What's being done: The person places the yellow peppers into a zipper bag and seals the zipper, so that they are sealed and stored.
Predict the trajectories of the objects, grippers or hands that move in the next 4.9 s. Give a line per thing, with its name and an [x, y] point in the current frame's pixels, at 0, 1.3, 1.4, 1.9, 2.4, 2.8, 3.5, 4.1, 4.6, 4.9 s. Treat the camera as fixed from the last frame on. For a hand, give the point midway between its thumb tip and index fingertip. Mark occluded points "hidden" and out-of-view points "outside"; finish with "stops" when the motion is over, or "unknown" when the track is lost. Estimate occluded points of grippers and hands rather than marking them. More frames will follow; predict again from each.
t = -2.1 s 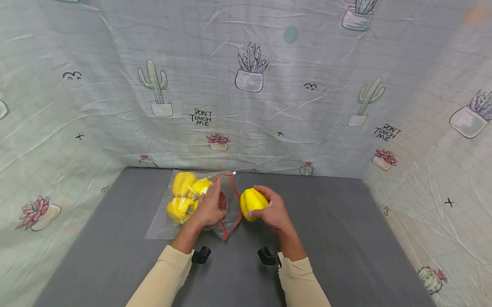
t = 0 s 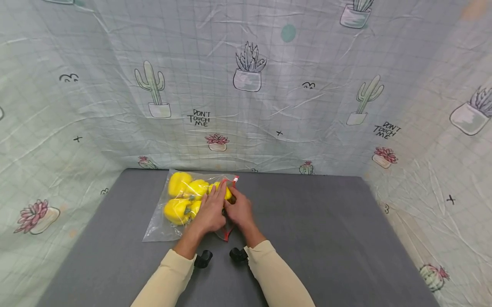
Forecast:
left hand: [220, 200] [223, 199] [226, 199] [224, 179] [229, 170] stops
right hand: [224, 193] [226, 196] [229, 195] [238, 183] [235, 186] [232, 182] stops

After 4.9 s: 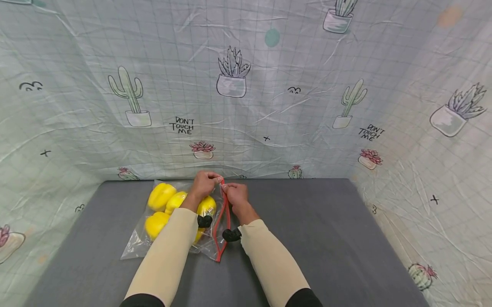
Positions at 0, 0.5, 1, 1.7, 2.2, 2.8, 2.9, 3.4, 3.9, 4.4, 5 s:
right hand: [221, 186] [221, 189] [221, 192] [222, 195] [222, 198] [221, 201] [221, 201] [221, 203] [221, 204] stops

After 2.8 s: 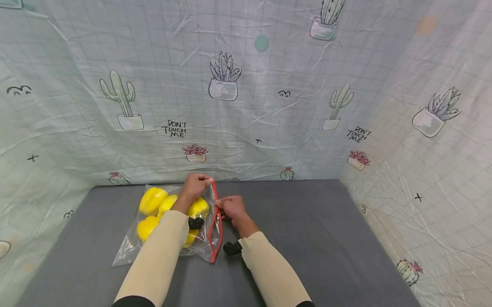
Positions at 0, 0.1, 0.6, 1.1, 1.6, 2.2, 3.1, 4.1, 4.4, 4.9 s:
left hand: [210, 180] [209, 180] [208, 180] [208, 179] [206, 177] [205, 177] [203, 176] [202, 175] stops
right hand: [214, 203] [214, 203] [214, 205] [214, 206] [214, 207] [214, 209] [214, 216] [215, 227] [216, 230] [218, 235]

